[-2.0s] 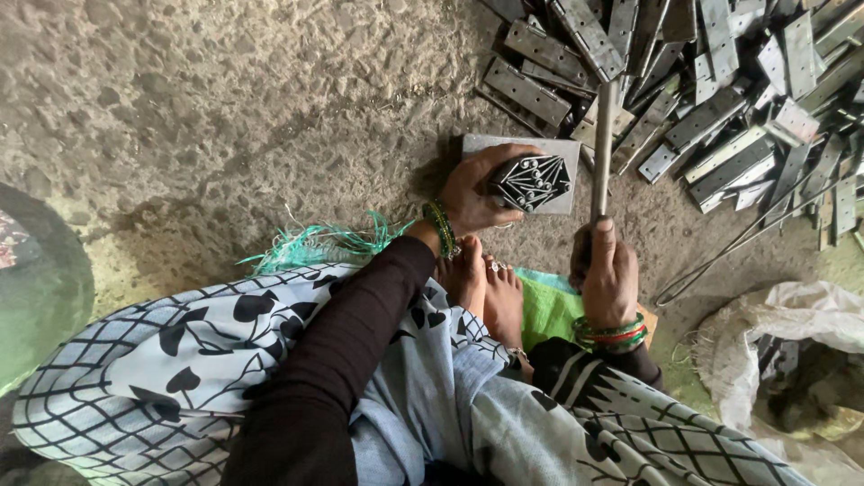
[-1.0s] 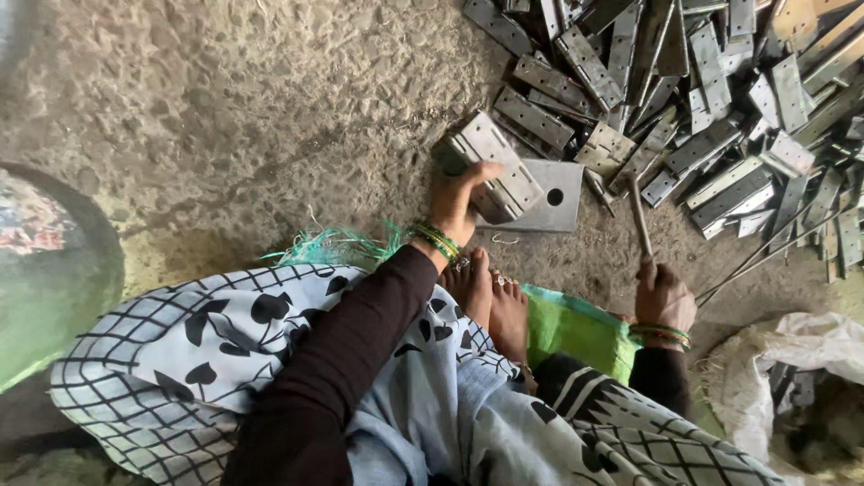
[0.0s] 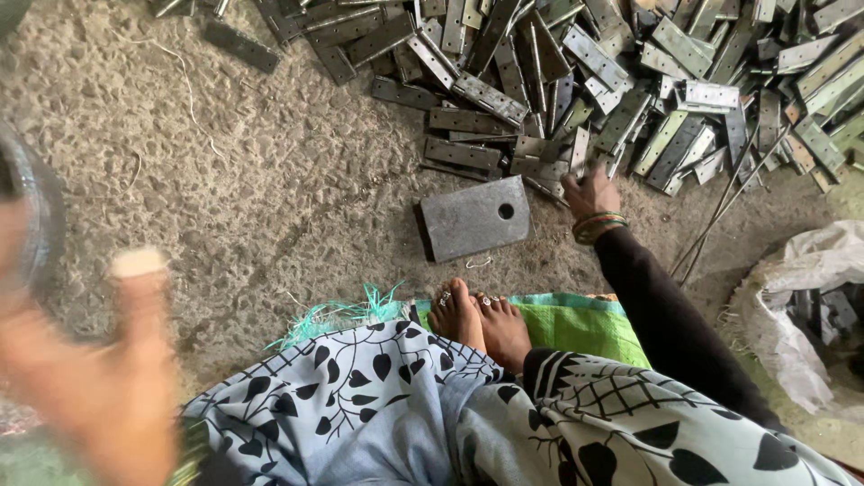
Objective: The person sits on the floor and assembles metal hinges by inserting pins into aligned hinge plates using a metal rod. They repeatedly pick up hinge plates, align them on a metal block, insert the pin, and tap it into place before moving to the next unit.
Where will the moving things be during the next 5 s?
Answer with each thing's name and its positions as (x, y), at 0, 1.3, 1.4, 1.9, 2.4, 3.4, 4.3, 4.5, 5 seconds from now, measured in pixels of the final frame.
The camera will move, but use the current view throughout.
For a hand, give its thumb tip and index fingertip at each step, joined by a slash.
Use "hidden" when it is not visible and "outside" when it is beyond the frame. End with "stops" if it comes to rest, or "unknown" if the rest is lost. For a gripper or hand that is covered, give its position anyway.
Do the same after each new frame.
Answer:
stack of metal hinges: hidden (441, 228) (428, 233) (421, 237) (398, 227) (419, 234) (383, 237) stops
metal hinge: (540, 159) (542, 165) (545, 167) (490, 195) hidden hidden hidden hidden hidden
metal hinge: (490, 99) (490, 99) (490, 99) (490, 99) (483, 105) (506, 217) hidden hidden hidden
metal hinge: (470, 121) (470, 121) (470, 121) (470, 121) (470, 121) (470, 121) (450, 136) (459, 143) (502, 153)
right hand: (561, 176)/(580, 170) (545, 178)/(549, 157) (554, 178)/(561, 151) (507, 190)/(515, 184) (497, 131)/(503, 103) (529, 220)/(523, 232) (465, 156)/(464, 121) (469, 152)/(471, 141) (516, 167)/(509, 141)

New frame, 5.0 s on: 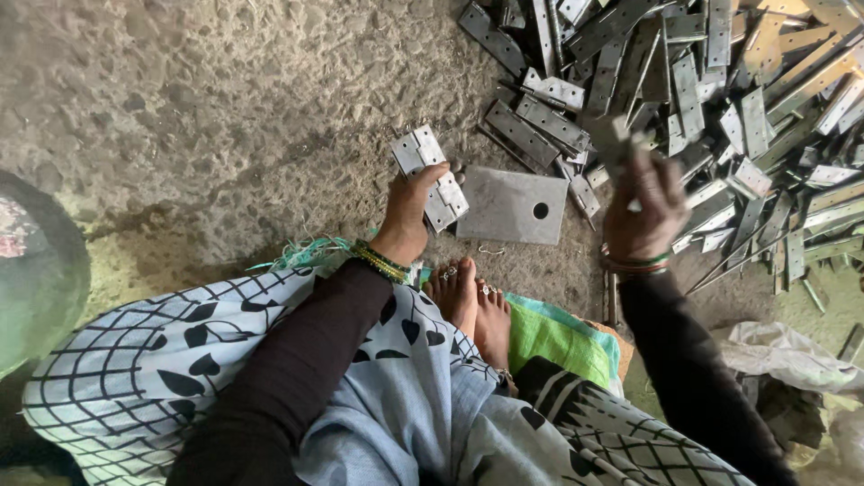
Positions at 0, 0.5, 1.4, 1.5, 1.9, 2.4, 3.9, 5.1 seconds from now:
metal hinge: (614, 146) (545, 195) hidden hidden hidden hidden hidden hidden
metal hinge: hidden hidden (618, 89) (660, 92) (527, 201) (519, 194) hidden hidden
metal hinge: (521, 134) (521, 134) (521, 134) (521, 134) (521, 134) (521, 134) (529, 123) (483, 171)
left hand: (440, 170)/(445, 171) (448, 175)/(446, 173) (449, 175)/(453, 164) (446, 172)/(453, 163) (444, 169)/(449, 162) (472, 188)/(461, 177) (454, 180)/(448, 164) (467, 189)/(456, 169)
right hand: (617, 167)/(628, 137) (537, 205)/(555, 192) (627, 108)/(630, 95) (668, 122)/(668, 100) (533, 219)/(544, 189) (529, 190)/(530, 193) (543, 132)/(544, 120) (510, 187)/(506, 172)

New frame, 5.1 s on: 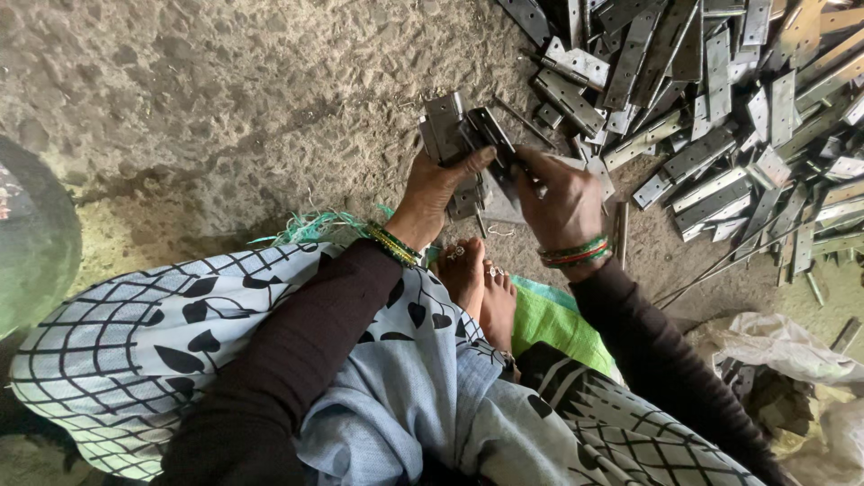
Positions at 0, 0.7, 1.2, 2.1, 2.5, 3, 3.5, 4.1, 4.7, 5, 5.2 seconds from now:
metal rod: (622, 239) (622, 239) (622, 239) (622, 239) (622, 239) (622, 239) (622, 239) (622, 239) (646, 243) (654, 233) (734, 187)
stack of metal hinges: (452, 151) (436, 141) (442, 146) (444, 149) (442, 151) (441, 152) (445, 149) (458, 157) (543, 168) (541, 175) (555, 192)
metal hinge: (568, 101) (568, 101) (577, 97) (548, 143) hidden hidden hidden hidden hidden hidden hidden
metal hinge: hidden hidden hidden hidden hidden (656, 81) (618, 157) (515, 157) hidden hidden hidden
left hand: (484, 165)/(471, 144) (463, 152)/(460, 137) (466, 156)/(456, 139) (470, 156)/(462, 146) (460, 154)/(457, 140) (465, 156)/(459, 136) (470, 156)/(462, 140) (476, 162)/(472, 149) (558, 202)/(549, 146) (555, 209)/(554, 155) (563, 217)/(570, 171)
right hand: (527, 165)/(524, 150) (477, 203)/(468, 180) (596, 113)/(589, 105) (558, 160)/(550, 170) (535, 157)/(530, 141) (648, 109)/(671, 85) (622, 202)/(594, 189) (526, 195)/(529, 187) (616, 260)/(634, 246) (620, 259)/(625, 258) (679, 244)/(659, 242)

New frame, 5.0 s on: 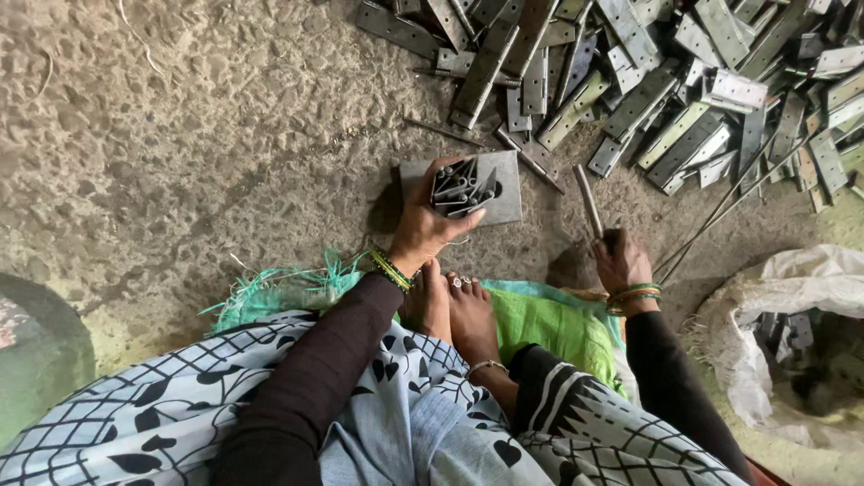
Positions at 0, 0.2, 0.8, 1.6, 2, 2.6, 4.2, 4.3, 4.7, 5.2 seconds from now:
metal rod: (591, 212) (605, 162) (763, 166) (474, 210) (600, 251) (555, 197) (582, 215) stops
stack of metal hinges: (463, 188) (481, 200) (491, 203) (489, 203) (484, 205) (490, 211) hidden hidden hidden hidden
stack of metal hinges: hidden hidden hidden hidden hidden hidden (665, 79) (652, 93) (541, 140) (483, 194)
left hand: (485, 216)/(470, 165) (496, 221)/(488, 177) (500, 223)/(492, 184) (498, 223)/(493, 188) (495, 228)/(491, 187) (500, 236)/(494, 192) unknown
right hand: (597, 236)/(605, 234) (628, 213)/(611, 216) (668, 259)/(637, 256) (528, 249)/(522, 266) (589, 298)/(558, 294) (562, 259)/(542, 280) (641, 98)/(681, 93) (637, 101)/(646, 110) (546, 162)/(522, 164) (496, 208)/(484, 226)

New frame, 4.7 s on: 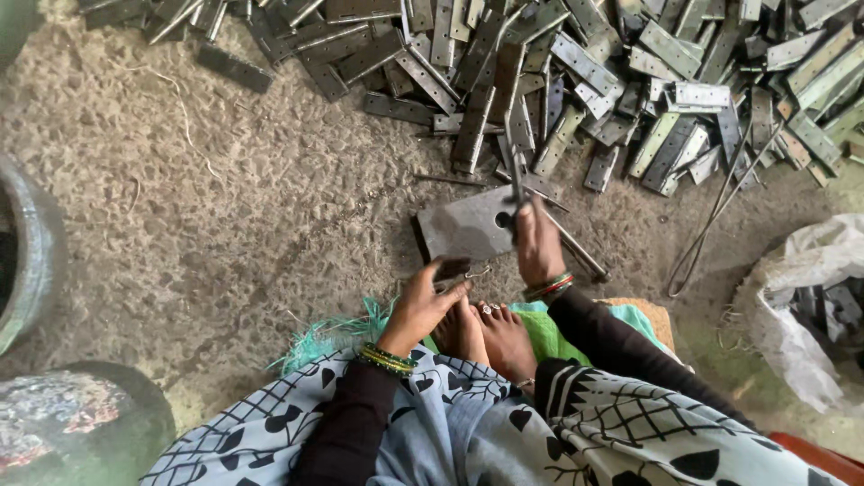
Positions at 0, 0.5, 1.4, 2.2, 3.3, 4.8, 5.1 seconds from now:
stack of metal hinges: (517, 186) (481, 240) (431, 263) (412, 256) (420, 269) (412, 256) (421, 263)
metal hinge: (473, 130) (473, 130) (473, 130) (505, 196) (452, 254) hidden hidden
metal hinge: hidden hidden (514, 99) (514, 99) (514, 99) (478, 237) (440, 265)
left hand: (468, 280)/(463, 258) (456, 265)/(450, 256) (442, 270)/(440, 249) (424, 250)/(434, 243) (444, 258)/(444, 259) (430, 257)/(439, 256) (445, 262)/(429, 249)
right hand: (524, 204)/(508, 208) (494, 250)/(488, 268) (474, 241)/(479, 262) (522, 211)/(518, 195) (477, 263)/(472, 262) (489, 262)/(483, 257) (472, 292)/(465, 276)

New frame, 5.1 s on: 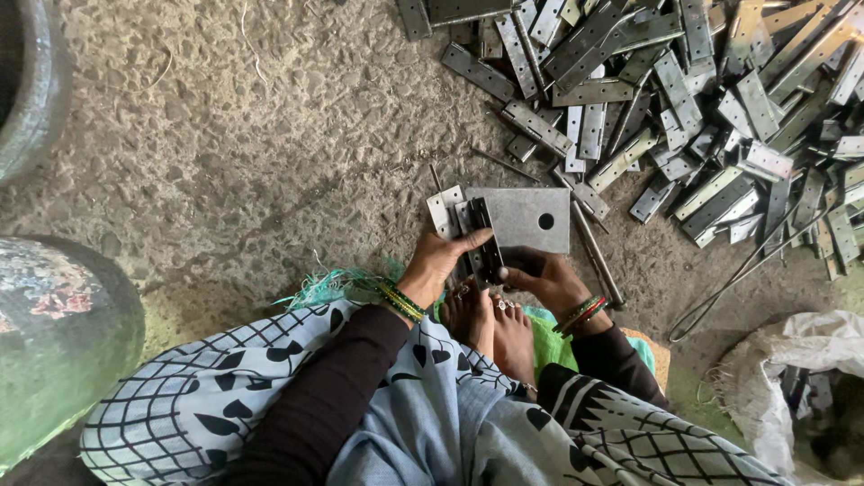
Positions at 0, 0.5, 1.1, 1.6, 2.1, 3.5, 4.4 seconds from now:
stack of metal hinges: (458, 232) (447, 218) (435, 225) (443, 227) (454, 228) (433, 231) (438, 233)
metal hinge: (537, 128) (537, 128) (539, 157) (544, 214) (489, 225) hidden hidden
metal hinge: hidden hidden hidden (533, 136) (533, 136) (534, 135) (504, 219)
left hand: (487, 237)/(466, 220) (463, 220)/(464, 215) (448, 219)/(451, 217) (457, 223)/(463, 224) (479, 232)/(473, 224) (450, 224)/(447, 219) (460, 226)/(458, 234)
right hand: (504, 276)/(496, 258) (491, 254)/(480, 236) (555, 167)/(547, 163) (563, 221)/(540, 231) (505, 257)/(498, 260) (521, 138)/(570, 113) (519, 248)/(504, 239)

